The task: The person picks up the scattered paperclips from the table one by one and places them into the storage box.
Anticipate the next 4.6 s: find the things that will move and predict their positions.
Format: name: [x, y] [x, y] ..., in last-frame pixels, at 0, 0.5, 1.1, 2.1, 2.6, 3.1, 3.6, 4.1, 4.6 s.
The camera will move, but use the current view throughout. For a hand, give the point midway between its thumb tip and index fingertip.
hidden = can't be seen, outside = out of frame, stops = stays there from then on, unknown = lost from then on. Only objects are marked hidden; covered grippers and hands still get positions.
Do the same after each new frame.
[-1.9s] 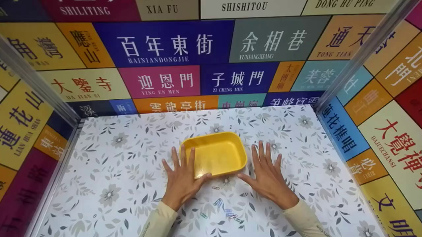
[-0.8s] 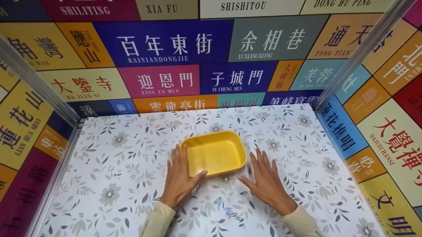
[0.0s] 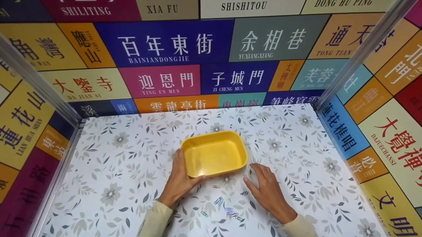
white paperclip: hidden hidden hidden hidden hidden hidden [247, 185] [245, 178] [243, 170]
right hand: [251, 169] [253, 173] [251, 178] [250, 189] [251, 190] [251, 187] [250, 184] [251, 177] [249, 169]

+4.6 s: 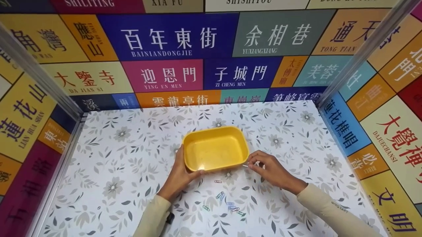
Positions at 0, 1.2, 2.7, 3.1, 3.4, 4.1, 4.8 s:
white paperclip: [245, 165] [234, 159] [221, 156] [217, 156] [213, 155] [210, 159] hidden
right hand: [252, 164] [241, 157] [227, 153] [223, 152] [220, 151] stops

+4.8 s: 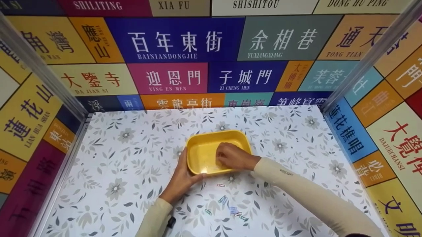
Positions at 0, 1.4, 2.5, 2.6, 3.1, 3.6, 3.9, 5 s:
right hand: [221, 157] [230, 176] [229, 186] [229, 185] stops

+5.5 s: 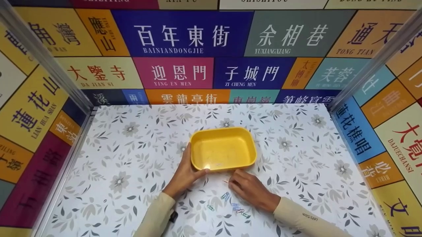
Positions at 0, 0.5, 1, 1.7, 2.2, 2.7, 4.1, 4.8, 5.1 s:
red paperclip: [226, 182] [231, 181] [233, 178] [234, 173] [234, 170] [233, 166] [227, 152] [223, 153] [221, 153]
right hand: [233, 181] [239, 181] [240, 177] [242, 173] [242, 169] [240, 165] [233, 149] [229, 150] [226, 150]

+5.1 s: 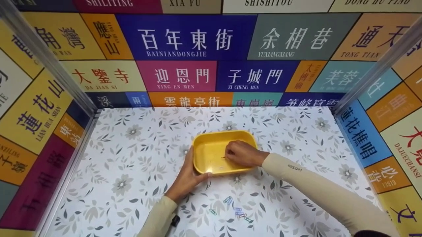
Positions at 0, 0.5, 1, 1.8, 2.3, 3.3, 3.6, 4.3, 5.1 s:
right hand: [229, 154] [226, 156] [225, 154] [229, 155] [234, 162] [236, 181] [234, 187] [232, 196] [234, 197]

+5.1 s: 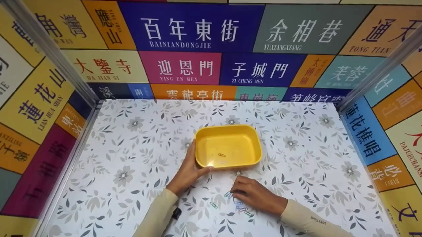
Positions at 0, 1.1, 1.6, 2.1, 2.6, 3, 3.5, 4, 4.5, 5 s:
blue paperclip: [231, 196] [232, 195] [234, 193] [236, 191] [238, 187] [239, 182] [239, 176] [237, 174] [236, 168] [236, 160]
right hand: [236, 191] [238, 191] [241, 191] [244, 188] [246, 184] [247, 180] [246, 175] [245, 171] [243, 165] [243, 158]

